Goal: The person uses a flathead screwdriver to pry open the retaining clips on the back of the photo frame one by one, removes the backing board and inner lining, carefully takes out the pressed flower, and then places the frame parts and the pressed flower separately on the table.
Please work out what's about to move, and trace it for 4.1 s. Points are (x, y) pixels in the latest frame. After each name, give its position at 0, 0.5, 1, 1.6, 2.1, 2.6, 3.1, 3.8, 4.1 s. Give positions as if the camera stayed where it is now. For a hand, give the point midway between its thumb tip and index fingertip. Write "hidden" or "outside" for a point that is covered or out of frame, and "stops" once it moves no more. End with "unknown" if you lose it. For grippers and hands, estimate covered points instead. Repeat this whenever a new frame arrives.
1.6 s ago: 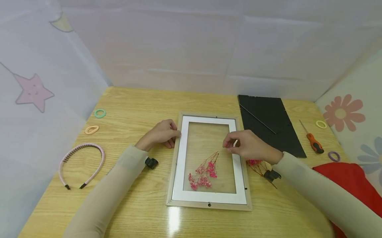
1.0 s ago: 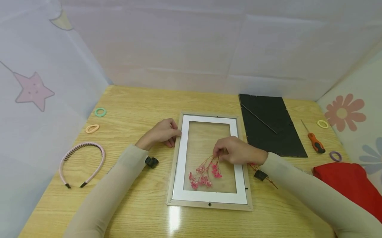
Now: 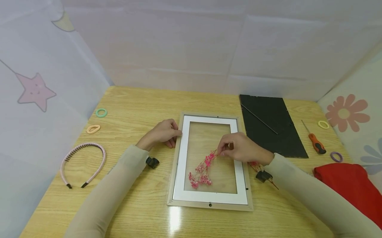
small pink dried flower sprig: (211, 157) (216, 140) (236, 132) (264, 135) (273, 149) (270, 162) stops
right hand: (214, 154) (220, 143) (239, 139) (265, 145) (274, 159) (272, 172) (271, 175) (267, 159) (249, 140)

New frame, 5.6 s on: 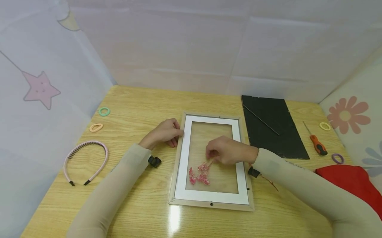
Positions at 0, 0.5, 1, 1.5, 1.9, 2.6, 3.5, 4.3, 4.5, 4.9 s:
large pale pink dried flower sprig: (202, 172) (197, 164) (203, 165) (228, 141) (264, 135) (287, 156) (290, 171) stops
wooden photo frame: (212, 159) (212, 159) (213, 163) (214, 165) stops
clear plastic sheet: (212, 158) (212, 159) (213, 161) (214, 164) stops
right hand: (206, 160) (208, 162) (216, 164) (238, 151) (267, 149) (288, 172) (291, 179) (221, 193) (219, 204) (220, 213)

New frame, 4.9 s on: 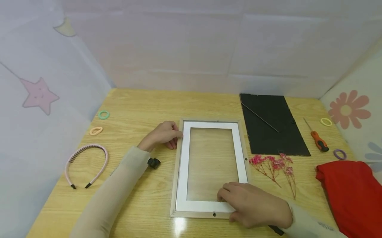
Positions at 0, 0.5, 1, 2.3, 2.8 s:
white rectangular mat board: (213, 165) (212, 164) (212, 164) (214, 151) (203, 114)
right hand: (219, 212) (220, 212) (220, 210) (217, 193) (212, 152)

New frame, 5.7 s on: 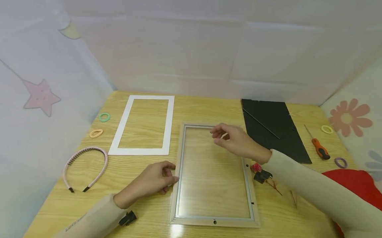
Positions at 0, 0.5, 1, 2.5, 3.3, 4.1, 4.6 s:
wooden photo frame: (214, 171) (214, 171) (214, 171) (215, 165) (211, 163) (215, 167) (213, 173)
clear plastic sheet: (214, 171) (214, 171) (214, 171) (215, 165) (211, 162) (216, 164) (222, 165)

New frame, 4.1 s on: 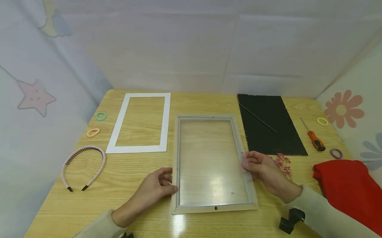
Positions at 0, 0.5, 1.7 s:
wooden photo frame: (212, 162) (210, 168) (211, 172)
clear plastic sheet: (213, 159) (219, 160) (251, 92)
left hand: (171, 178) (167, 184) (171, 161)
right hand: (238, 160) (241, 158) (262, 79)

